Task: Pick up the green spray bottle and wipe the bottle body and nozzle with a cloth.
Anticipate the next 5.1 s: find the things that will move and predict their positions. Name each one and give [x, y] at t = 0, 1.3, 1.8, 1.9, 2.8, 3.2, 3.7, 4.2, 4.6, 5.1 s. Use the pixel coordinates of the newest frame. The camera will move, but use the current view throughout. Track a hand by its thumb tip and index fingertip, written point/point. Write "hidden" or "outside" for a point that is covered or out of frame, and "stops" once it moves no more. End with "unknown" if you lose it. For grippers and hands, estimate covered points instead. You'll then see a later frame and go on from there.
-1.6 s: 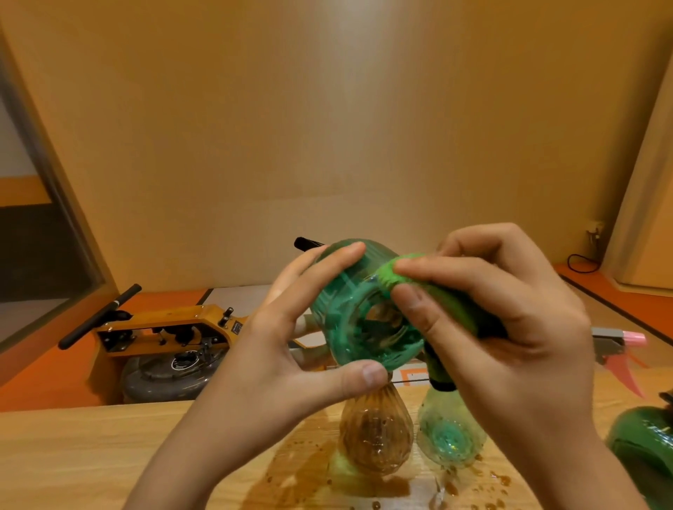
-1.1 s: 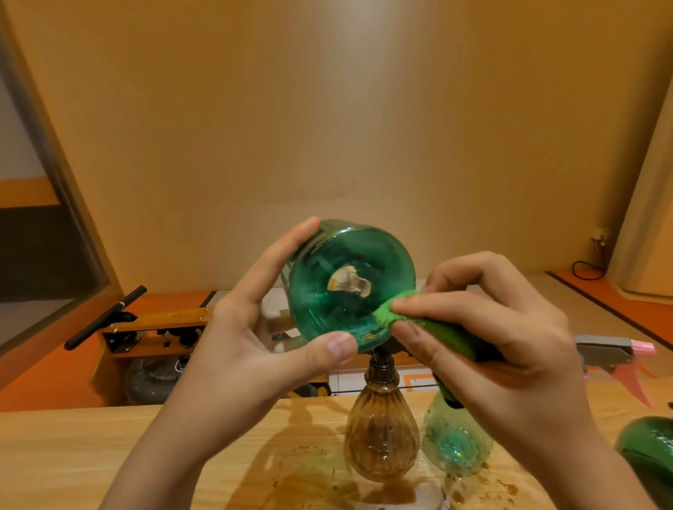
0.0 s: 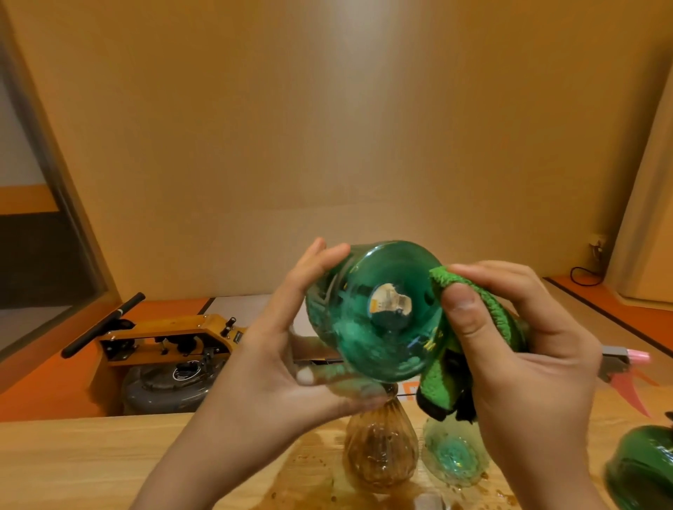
green spray bottle with black nozzle: [376, 308] [377, 332] [365, 344] [375, 347] [349, 321] [365, 328] [293, 403] outside outside outside
green cleaning cloth: [473, 326] [439, 342] [429, 357] [440, 346] [418, 379] [464, 330] [411, 447] outside outside outside
left hand: [393, 419]/[359, 253] [422, 424]/[400, 267] [418, 440]/[406, 278] [425, 438]/[416, 281] [372, 418]/[366, 266] [376, 427]/[370, 274] [220, 461]/[302, 328] outside outside outside
right hand: [446, 286]/[454, 278] [395, 322]/[392, 296] [387, 340]/[379, 321] [396, 326]/[393, 305] [371, 357]/[370, 343] [417, 299]/[416, 291] [403, 363]/[379, 359] outside/[275, 484] outside/[229, 499] outside

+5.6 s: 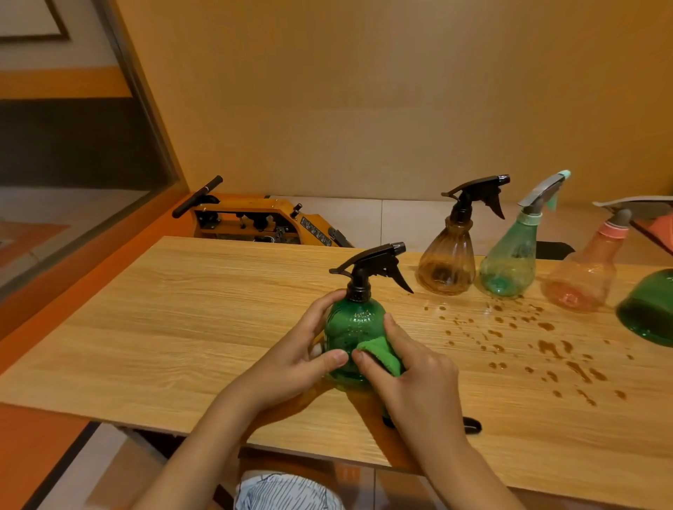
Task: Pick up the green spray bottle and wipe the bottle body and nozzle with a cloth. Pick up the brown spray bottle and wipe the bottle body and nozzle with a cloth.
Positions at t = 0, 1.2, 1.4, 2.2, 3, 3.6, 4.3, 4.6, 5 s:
green spray bottle with black nozzle: [355, 326] [383, 316] [383, 316] [383, 316] [383, 316] [383, 316] [383, 316] [383, 316] hidden
green cleaning cloth: [382, 355] [525, 323] [576, 258] [574, 238] [664, 185] outside outside [629, 114] [612, 119]
brown spray bottle with black nozzle: [449, 252] [449, 252] [449, 252] [458, 253] [527, 248] [532, 272] [553, 234] [506, 219] [511, 214]
left hand: [344, 350]/[343, 292] [444, 263]/[480, 230] [517, 185]/[548, 160] [466, 203]/[480, 184] [554, 144]/[560, 100] [577, 163]/[587, 131] [580, 121]/[589, 77] [530, 113]/[553, 82] [546, 151]/[552, 95]
right hand: [355, 356]/[384, 316] [477, 316]/[487, 281] [533, 239]/[541, 208] [549, 212]/[553, 190] [624, 175]/[649, 123] outside [640, 98]/[651, 79] [604, 107]/[610, 78] [583, 114]/[586, 94]

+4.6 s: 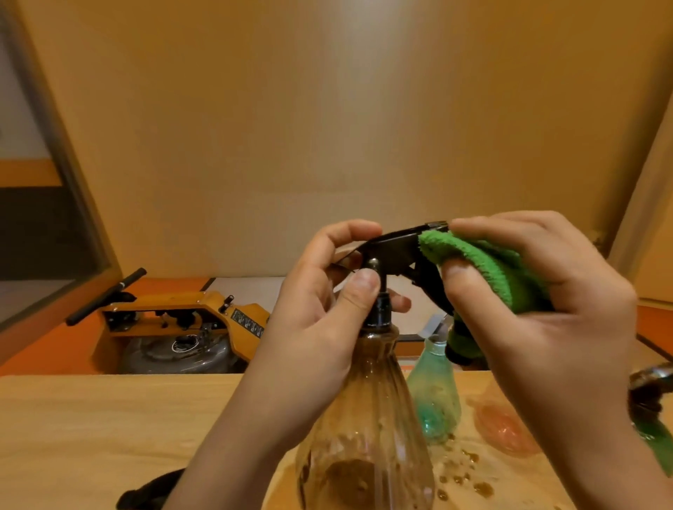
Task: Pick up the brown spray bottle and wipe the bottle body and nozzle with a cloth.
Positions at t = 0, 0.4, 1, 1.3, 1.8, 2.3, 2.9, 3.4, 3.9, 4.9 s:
green cleaning cloth: [486, 279] [479, 266] [497, 280] [487, 295] [461, 304] [490, 283] [483, 288] [475, 292] [484, 282] [481, 282]
brown spray bottle with black nozzle: [370, 410] [405, 366] [370, 380] [381, 376] [359, 371] [358, 386] [367, 377] [371, 367] [406, 389] [405, 375]
left hand: [374, 268]/[390, 235] [407, 310]/[400, 244] [404, 315]/[403, 247] [408, 315]/[399, 241] [378, 297]/[372, 230] [392, 312]/[394, 246] [392, 301]/[391, 231] [370, 284]/[372, 219] [418, 318]/[440, 252] [415, 314]/[437, 247]
right hand: [456, 265]/[453, 233] [447, 257]/[444, 237] [457, 265]/[463, 240] [444, 287]/[439, 270] [424, 297]/[418, 276] [456, 267]/[463, 237] [446, 274]/[450, 248] [437, 281]/[435, 263] [452, 268]/[451, 248] [441, 276]/[439, 253]

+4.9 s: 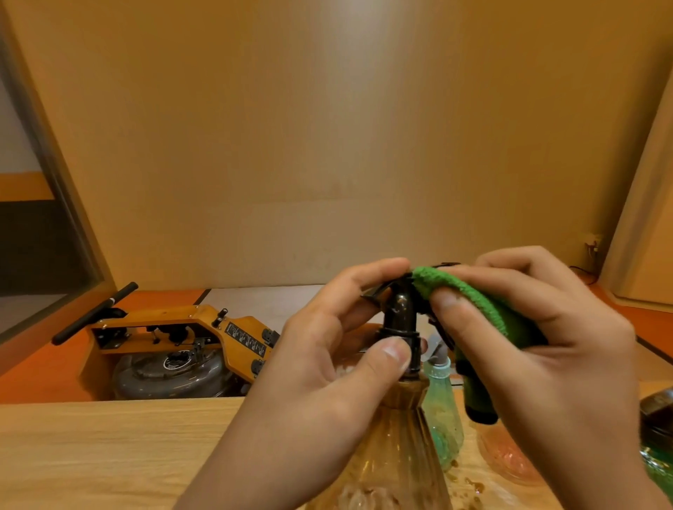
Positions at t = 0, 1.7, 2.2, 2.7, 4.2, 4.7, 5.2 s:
green cleaning cloth: [482, 313] hidden hidden [497, 326] hidden hidden [498, 330]
brown spray bottle with black nozzle: [394, 444] [413, 428] [419, 433] [433, 442] [426, 433] [398, 438] [402, 435]
left hand: [408, 351]/[431, 275] [421, 340]/[417, 257] [426, 373]/[409, 248] [438, 382]/[426, 256] [424, 378]/[412, 250] [417, 378]/[406, 253] [435, 377]/[409, 244]

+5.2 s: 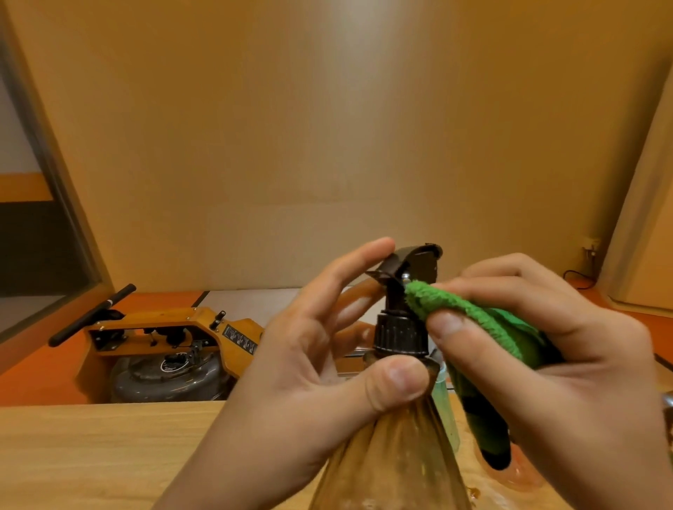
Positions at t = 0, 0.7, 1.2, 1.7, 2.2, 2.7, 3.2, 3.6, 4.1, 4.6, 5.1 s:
green cleaning cloth: [489, 336] [497, 337] [523, 336] [548, 334] [563, 334] [576, 355] [565, 344] [554, 330] [553, 352] [524, 331] [524, 318]
brown spray bottle with black nozzle: [394, 440] [415, 427] [422, 425] [453, 452] [436, 465] [439, 475] [432, 472] [437, 488] [416, 468] [414, 447] [424, 448]
left hand: [427, 383]/[402, 251] [426, 382]/[419, 257] [419, 383]/[429, 258] [451, 407]/[472, 283] [444, 411]/[473, 298] [459, 417]/[471, 300] [447, 407]/[465, 294] [451, 426]/[493, 309] [435, 399]/[454, 279] [430, 375]/[440, 266] [472, 416]/[397, 244]
right hand: [430, 327]/[428, 305] [449, 333]/[436, 313] unknown

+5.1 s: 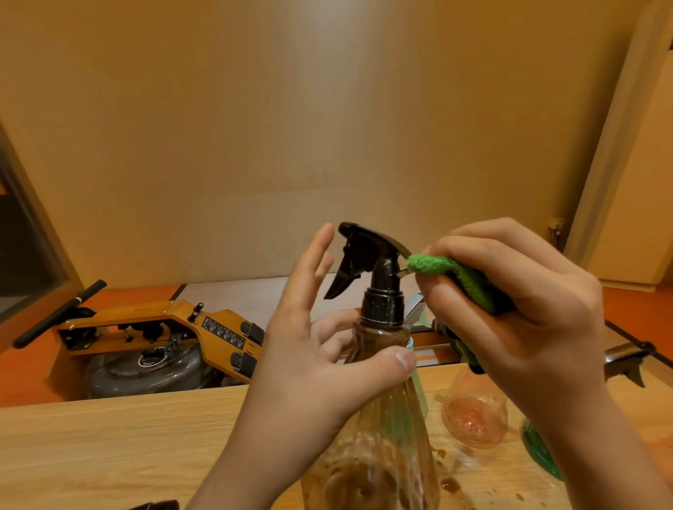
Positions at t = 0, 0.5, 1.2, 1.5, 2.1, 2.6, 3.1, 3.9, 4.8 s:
green cleaning cloth: [468, 289] [467, 279] [455, 283] [469, 274] [450, 284] [456, 280] [436, 294] [453, 284] [430, 296]
brown spray bottle with black nozzle: [376, 408] [393, 397] [378, 386] [376, 387] [381, 377] [366, 372] [375, 384] [382, 396] [368, 396]
left hand: [421, 379]/[351, 225] [419, 379]/[355, 229] [404, 354]/[330, 225] [410, 355]/[344, 224] [403, 356]/[348, 228] [388, 352]/[334, 217] [392, 359]/[350, 224] [406, 379]/[379, 235] [387, 354]/[364, 230]
right hand: [429, 269]/[424, 260] [450, 258]/[447, 246] [426, 254]/[430, 237] [450, 254]/[434, 252] [417, 274]/[412, 255] [424, 267]/[426, 242] [402, 288]/[388, 270] [420, 268]/[414, 248] [398, 283]/[392, 272]

